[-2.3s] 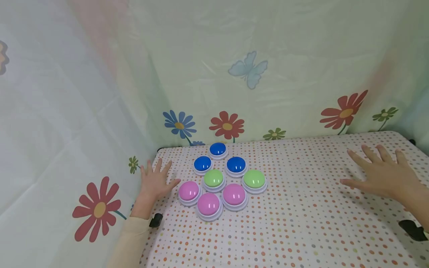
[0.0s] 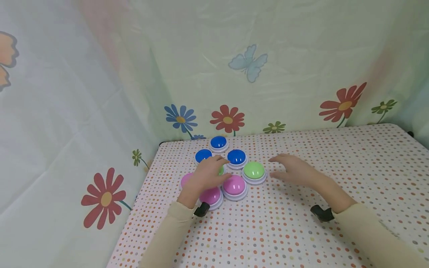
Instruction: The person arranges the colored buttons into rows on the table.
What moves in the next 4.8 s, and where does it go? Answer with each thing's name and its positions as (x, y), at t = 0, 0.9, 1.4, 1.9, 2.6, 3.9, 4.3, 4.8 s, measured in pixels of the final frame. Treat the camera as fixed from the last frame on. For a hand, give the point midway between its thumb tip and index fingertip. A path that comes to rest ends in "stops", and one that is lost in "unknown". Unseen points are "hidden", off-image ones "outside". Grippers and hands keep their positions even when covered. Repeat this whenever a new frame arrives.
green dome button: (254, 172) (254, 172) (254, 171) (254, 171) (255, 172) (256, 169) (258, 161) (260, 154)
left hand: (240, 168) (256, 168) (258, 170) (260, 174) (261, 171) (262, 169) (264, 162) (266, 157)
right hand: (279, 167) (269, 171) (269, 171) (266, 171) (267, 170) (268, 168) (270, 162) (272, 155)

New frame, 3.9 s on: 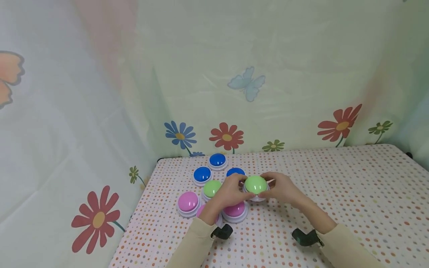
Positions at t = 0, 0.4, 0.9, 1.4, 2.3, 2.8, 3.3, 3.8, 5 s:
green dome button: (255, 186) (258, 179) (259, 171) (258, 164) (256, 160) (256, 162) stops
left hand: (262, 186) (264, 180) (266, 174) (265, 165) (262, 160) (263, 162) (262, 163) (262, 163) (246, 171)
right hand: (268, 186) (270, 179) (272, 172) (270, 163) (269, 158) (269, 161) (269, 162) (269, 163) (260, 176)

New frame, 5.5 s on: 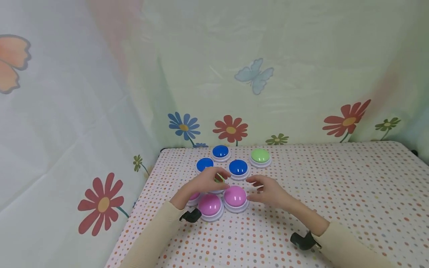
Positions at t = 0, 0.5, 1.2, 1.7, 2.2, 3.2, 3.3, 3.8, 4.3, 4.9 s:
pink dome button: (235, 197) (235, 197) (236, 198) (236, 197) (241, 186) (270, 156) (272, 153) (279, 146) (283, 148) (284, 152)
left hand: (240, 182) (238, 195) (240, 198) (240, 195) (245, 185) (274, 156) (276, 154) (285, 146) (290, 149) (290, 153)
right hand: (256, 188) (251, 197) (249, 197) (249, 195) (252, 184) (281, 155) (282, 153) (290, 145) (295, 147) (296, 151)

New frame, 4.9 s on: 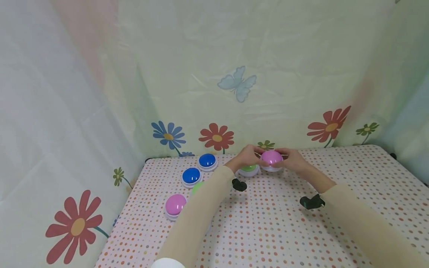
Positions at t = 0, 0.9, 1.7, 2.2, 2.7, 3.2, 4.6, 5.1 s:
left hand: (277, 160) (277, 163) (277, 164) (276, 165) (274, 163) (257, 158) (231, 173) (230, 176)
right hand: (283, 157) (283, 161) (283, 162) (283, 163) (284, 162) (268, 159) (238, 174) (237, 176)

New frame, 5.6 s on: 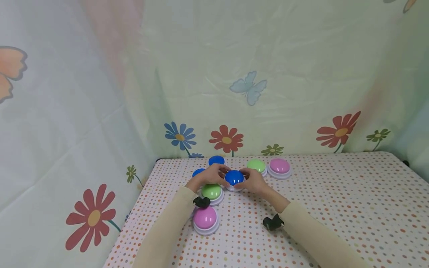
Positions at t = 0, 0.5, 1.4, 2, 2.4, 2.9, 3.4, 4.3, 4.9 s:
blue dome button: (234, 179) (237, 176) (264, 160) (289, 156) (301, 156) (306, 160) (306, 163) (306, 167) (307, 168)
left hand: (241, 178) (244, 175) (270, 160) (294, 156) (305, 157) (310, 160) (310, 163) (310, 167) (310, 168)
right hand: (247, 177) (250, 174) (277, 159) (300, 155) (312, 156) (317, 159) (318, 162) (319, 167) (319, 169)

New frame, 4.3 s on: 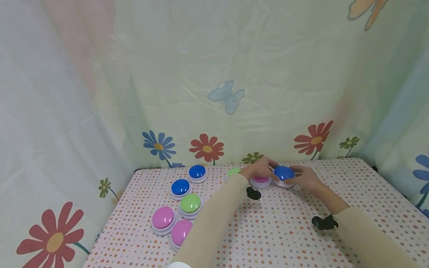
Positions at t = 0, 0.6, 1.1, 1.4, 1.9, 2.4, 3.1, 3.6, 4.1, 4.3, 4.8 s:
left hand: (289, 173) (289, 174) (287, 172) (276, 168) (252, 180) (223, 187) (192, 209) (187, 224) (188, 228) stops
right hand: (297, 174) (297, 176) (297, 176) (298, 172) (275, 176) (242, 195) (213, 215) (201, 224) (197, 226) stops

